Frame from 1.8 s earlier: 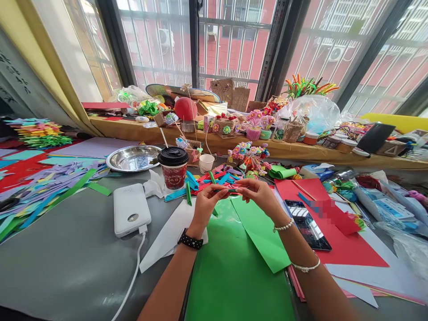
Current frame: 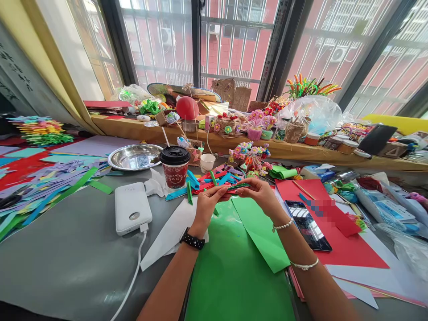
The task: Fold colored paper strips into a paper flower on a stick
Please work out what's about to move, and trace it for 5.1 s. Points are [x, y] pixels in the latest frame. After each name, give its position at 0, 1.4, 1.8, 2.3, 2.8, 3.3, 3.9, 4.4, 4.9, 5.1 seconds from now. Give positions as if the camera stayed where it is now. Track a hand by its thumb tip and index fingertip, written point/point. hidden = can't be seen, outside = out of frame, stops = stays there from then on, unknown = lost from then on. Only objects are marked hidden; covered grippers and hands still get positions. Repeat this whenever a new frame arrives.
stack of folded colored paper petals: [234, 187] [239, 199] [235, 194] [234, 192] [239, 200] [237, 197] stops
left hand: [227, 188]/[228, 186] [239, 202]/[239, 204] [237, 198]/[235, 199] [236, 198]/[235, 197] [238, 203]/[243, 207] [240, 203]/[243, 203] [239, 198]/[243, 199] [239, 196]/[244, 200] [236, 194]/[247, 196] [235, 193]/[245, 195]
right hand: [239, 190]/[238, 185] [243, 188]/[239, 189] [236, 188]/[237, 194] [235, 186]/[241, 197] [237, 191]/[239, 201] [236, 192]/[233, 193] [241, 184]/[236, 183] [242, 183]/[239, 182] stops

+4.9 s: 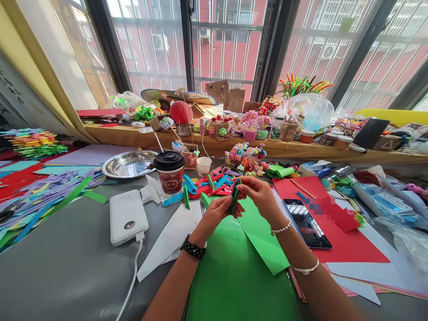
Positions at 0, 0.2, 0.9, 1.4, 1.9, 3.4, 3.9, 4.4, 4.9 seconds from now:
stack of folded colored paper petals: [234, 198] [234, 197] [232, 197] [232, 197] [230, 200] hidden [222, 200] [224, 199] [205, 194]
folded blue paper petal: hidden hidden hidden hidden hidden hidden [224, 199] [231, 197] [248, 190]
left hand: [232, 197]/[243, 199] [231, 195]/[241, 197] [232, 195]/[240, 198] [234, 197]/[241, 199] [229, 197]/[234, 207] unknown
right hand: [238, 187]/[235, 183] [239, 185]/[235, 181] [235, 188]/[235, 184] [236, 186]/[236, 186] [235, 186]/[232, 185] [231, 191]/[234, 194] [231, 189]/[230, 193] [236, 188]/[237, 192] [245, 180]/[245, 180]

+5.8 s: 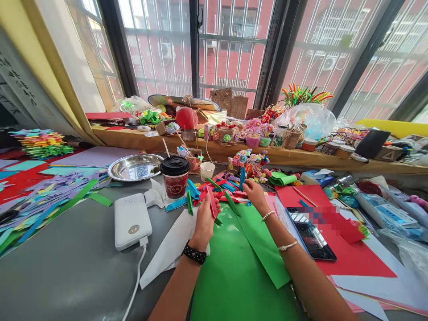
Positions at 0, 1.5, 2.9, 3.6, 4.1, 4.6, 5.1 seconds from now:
stack of folded colored paper petals: [213, 202] [221, 201] [236, 210] [207, 196] [212, 198] [223, 211] [225, 203]
folded blue paper petal: [243, 178] [234, 202] [235, 208] [205, 190] [210, 193] hidden hidden
left hand: [211, 192]/[216, 195] [227, 196]/[228, 197] [240, 203]/[244, 203] [213, 193]/[214, 196] [216, 195]/[217, 201] [225, 198]/[226, 198] [230, 201]/[231, 194]
right hand: [243, 184]/[239, 184] [235, 198]/[234, 203] [237, 198]/[231, 187] [237, 204]/[237, 201] [242, 207]/[236, 198] [232, 202]/[235, 207] [231, 203]/[233, 210]

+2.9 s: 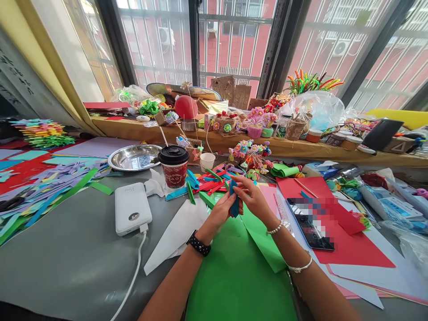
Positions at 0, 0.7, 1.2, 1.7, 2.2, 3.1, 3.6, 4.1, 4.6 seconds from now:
stack of folded colored paper petals: [234, 201] [205, 187] [211, 188] [222, 202] [223, 194] [224, 194] [227, 198] [235, 203] [237, 203]
folded green paper petal: [230, 194] [230, 194] [233, 188] [222, 189] [226, 193] [222, 186] hidden hidden hidden
folded blue paper petal: [233, 198] [203, 180] [209, 183] hidden hidden hidden hidden hidden hidden
left hand: [239, 193]/[243, 193] [212, 183]/[213, 186] [215, 185]/[215, 191] [224, 189]/[225, 189] [228, 191]/[230, 185] [228, 186]/[234, 184] [231, 189]/[233, 198] [236, 193]/[243, 207] [241, 196]/[248, 204]
right hand: [235, 189]/[230, 178] [236, 195]/[236, 192] [241, 198]/[236, 189] [231, 192]/[234, 198] [229, 194]/[231, 201] [229, 197]/[230, 202] [235, 188]/[234, 188] [235, 191]/[236, 199] [241, 186]/[237, 184]

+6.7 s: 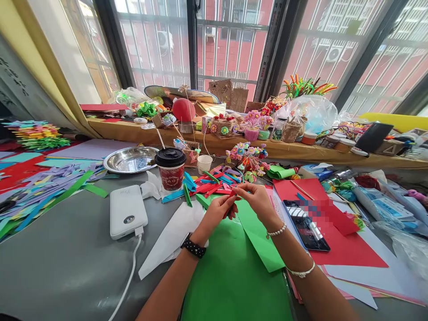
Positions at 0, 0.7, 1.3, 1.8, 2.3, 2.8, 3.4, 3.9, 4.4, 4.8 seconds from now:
stack of folded colored paper petals: [231, 201] [231, 201] [230, 196] [229, 196] [227, 206] [227, 199] [209, 191] [196, 185] [194, 187] [192, 188]
left hand: [237, 197]/[238, 206] [237, 196]/[236, 209] [233, 197]/[234, 207] [232, 198]/[233, 199] [237, 202]/[237, 208] [236, 204]/[233, 213] unknown
right hand: [234, 189]/[234, 192] [234, 190]/[228, 189] [230, 191]/[233, 200] [232, 189]/[230, 192] [231, 192]/[231, 200] [230, 196]/[226, 202] [225, 188]/[221, 187] [209, 188]/[211, 186] [216, 198]/[212, 184] [220, 200]/[213, 198]

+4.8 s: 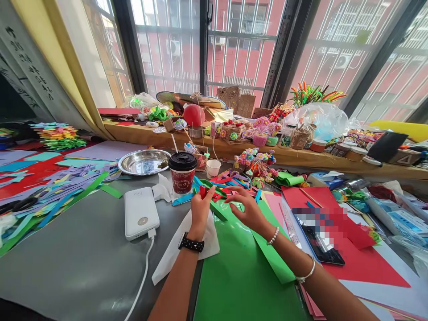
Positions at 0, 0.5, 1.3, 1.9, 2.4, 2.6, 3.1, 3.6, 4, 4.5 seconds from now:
stack of folded colored paper petals: [203, 192] [210, 194] [206, 194] [213, 196] [208, 196] [206, 197] [208, 195] [198, 193] [199, 192] hidden
folded red paper petal: hidden hidden [218, 192] [223, 195] [228, 186] [232, 185] [229, 194] [212, 192] [211, 193] hidden
left hand: [215, 187]/[213, 195] [222, 191]/[221, 191] [207, 192]/[207, 194] [224, 196]/[224, 199] [225, 195]/[227, 189] [222, 195]/[227, 188] [225, 195]/[228, 190] [209, 189]/[209, 189] [209, 189]/[210, 190] unknown
right hand: [231, 205]/[224, 203] [229, 196]/[227, 197] [224, 194]/[224, 196] [230, 199]/[225, 197] [231, 188]/[230, 188] [237, 188]/[235, 189] [230, 198]/[227, 195] [243, 179]/[241, 181] [233, 184]/[232, 181] [232, 178]/[234, 181]

